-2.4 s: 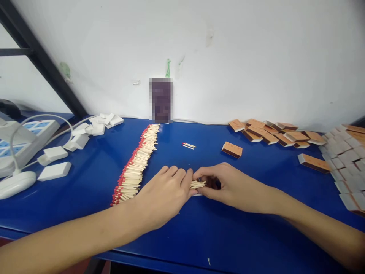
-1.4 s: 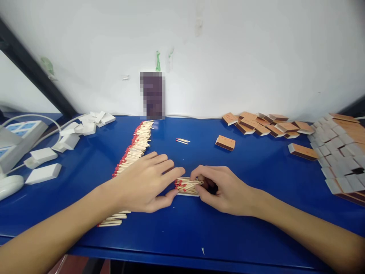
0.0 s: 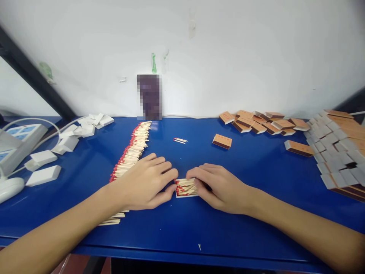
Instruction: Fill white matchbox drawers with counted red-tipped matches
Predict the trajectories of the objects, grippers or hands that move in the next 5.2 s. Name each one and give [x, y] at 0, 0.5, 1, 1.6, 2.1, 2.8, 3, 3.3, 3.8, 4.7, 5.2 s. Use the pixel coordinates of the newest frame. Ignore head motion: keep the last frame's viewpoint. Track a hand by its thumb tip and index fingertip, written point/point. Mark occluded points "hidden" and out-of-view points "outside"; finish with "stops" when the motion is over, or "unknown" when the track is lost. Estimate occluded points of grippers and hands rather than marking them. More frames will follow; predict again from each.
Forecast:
left hand: [175, 185]/[170, 182] [175, 187]/[171, 188] [176, 186]/[171, 190] [178, 185]/[173, 188] [175, 184]/[173, 182] [181, 191]/[182, 182] [180, 187]/[185, 185] [182, 185]/[185, 185] [180, 185]/[184, 184] [185, 188]/[187, 186] [182, 187]/[183, 185]
right hand: [195, 182]/[189, 184] [196, 182]/[186, 179] [195, 192]/[184, 182] [191, 194]/[180, 176] [190, 192]/[185, 182] [189, 191]/[188, 184] [190, 191]/[189, 186] [193, 189]/[188, 182] [202, 179]/[191, 174] [197, 183]/[190, 181] [195, 177]/[189, 177]

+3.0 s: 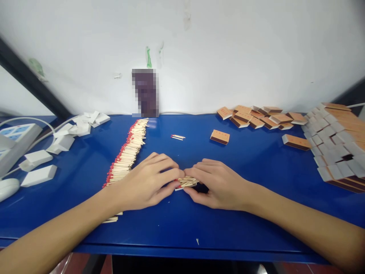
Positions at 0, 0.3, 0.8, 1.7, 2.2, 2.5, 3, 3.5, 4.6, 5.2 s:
white matchbox drawer: [185, 183] [186, 182] [186, 180] [184, 181] [183, 179] [183, 179] [183, 182] [183, 183] [187, 171] [182, 174]
bunch of red-tipped matches: [186, 181] [187, 180] [186, 178] [185, 178] [183, 176] [183, 178] [183, 181] [183, 182] [187, 170] [182, 173]
left hand: [177, 184]/[182, 182] [178, 182]/[182, 182] [177, 182]/[181, 181] [181, 185]/[184, 182] [179, 184]/[180, 182] [173, 176]/[174, 175] [172, 175]/[177, 176] [174, 176]/[178, 173] [172, 175]/[178, 168] [175, 181]/[185, 175]
right hand: [187, 188]/[186, 182] [189, 185]/[185, 179] [199, 175]/[188, 171] [194, 179]/[187, 177] [192, 173]/[186, 174] [190, 168]/[189, 173] [189, 170]/[190, 177] [189, 171]/[191, 178] [191, 176]/[187, 171] [187, 181]/[185, 180]

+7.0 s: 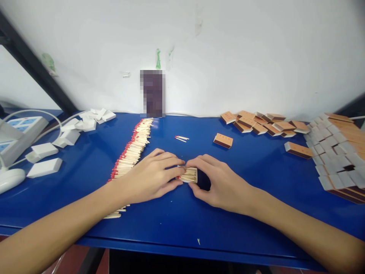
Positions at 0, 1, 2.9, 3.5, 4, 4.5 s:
orange matchbox sleeve: [223, 141] [202, 170] hidden hidden [301, 146] [301, 146]
white matchbox drawer: hidden hidden hidden [75, 119] [94, 128] [182, 181]
orange matchbox sleeve: hidden hidden hidden [240, 122] [236, 122] [229, 128]
left hand: [182, 180]/[185, 174] [179, 180]/[187, 166] unknown
right hand: [192, 182]/[185, 171] [207, 178]/[201, 169] unknown

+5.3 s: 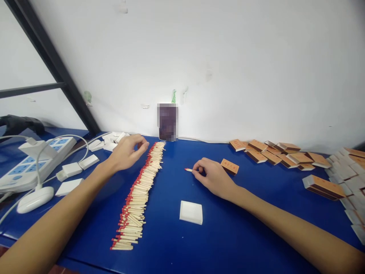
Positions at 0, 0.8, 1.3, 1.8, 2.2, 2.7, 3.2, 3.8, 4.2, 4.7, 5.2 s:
small bunch of red-tipped matches: [190, 170] [192, 177] [193, 176] [193, 177] [193, 176] [199, 188] [200, 188] [200, 189] [200, 187] [190, 185] [166, 242]
left hand: [148, 142]/[144, 149] [154, 146]/[154, 150] [144, 150]/[151, 152] [159, 161]/[159, 161] [157, 163]/[163, 165] [152, 159]/[161, 161] [115, 251]/[123, 238] [115, 246]/[124, 246] [121, 246]/[128, 245] [124, 252]/[128, 247] [122, 259]/[128, 247]
right hand: [195, 169]/[195, 173] [198, 177]/[196, 180] [199, 178]/[196, 179] [199, 177]/[197, 180] [199, 178]/[196, 180] [202, 189]/[205, 191] [207, 192]/[210, 193] [207, 192]/[210, 193] [206, 192]/[210, 194] [193, 195]/[194, 196] [174, 245]/[175, 249]

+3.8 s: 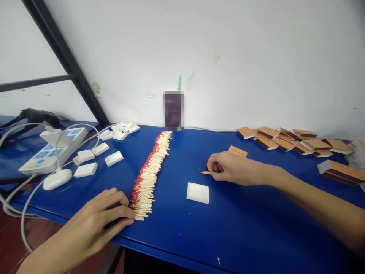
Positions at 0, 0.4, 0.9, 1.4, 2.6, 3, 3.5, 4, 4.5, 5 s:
small bunch of red-tipped matches: [206, 173] [206, 171] [195, 169] [173, 220] [174, 229] [171, 233] [171, 229] [171, 226] [170, 226] [169, 232]
left hand: [127, 217]/[136, 218] [133, 217]/[139, 217] [136, 222]/[139, 219] [134, 228]/[139, 219] [143, 235]/[150, 224] [159, 239]/[166, 219] [147, 230]/[155, 215] [138, 222]/[143, 217] stops
right hand: [214, 175]/[216, 177] [212, 175]/[216, 177] [199, 177]/[200, 178] [181, 220]/[182, 223] [176, 231]/[174, 224] [178, 232]/[178, 235] [177, 232]/[175, 231] [178, 230]/[172, 233] [177, 231]/[172, 236] [177, 237]/[174, 243]

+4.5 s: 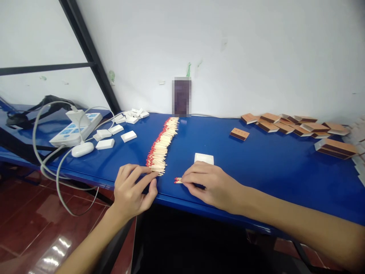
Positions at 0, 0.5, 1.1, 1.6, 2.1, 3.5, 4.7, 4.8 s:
small bunch of red-tipped matches: [180, 180] [179, 183] [180, 184] [180, 184] [179, 185] [181, 184] [188, 181] [190, 181]
few red-tipped matches: [159, 174] [162, 174] [157, 175] [161, 177] [163, 179] [165, 179] [186, 170] [186, 171]
left hand: [154, 179]/[160, 175] [153, 180]/[158, 175] [148, 178]/[152, 174] [153, 184]/[159, 175] [155, 186]/[161, 176] [158, 192]/[164, 178] [185, 190]/[188, 172] [185, 189]/[185, 170]
right hand: [186, 183]/[181, 188] [186, 186]/[183, 192] [166, 189]/[166, 184] [177, 185]/[177, 188] [181, 184]/[182, 186] [189, 190]/[181, 188] [195, 184]/[190, 188] [197, 183]/[192, 185]

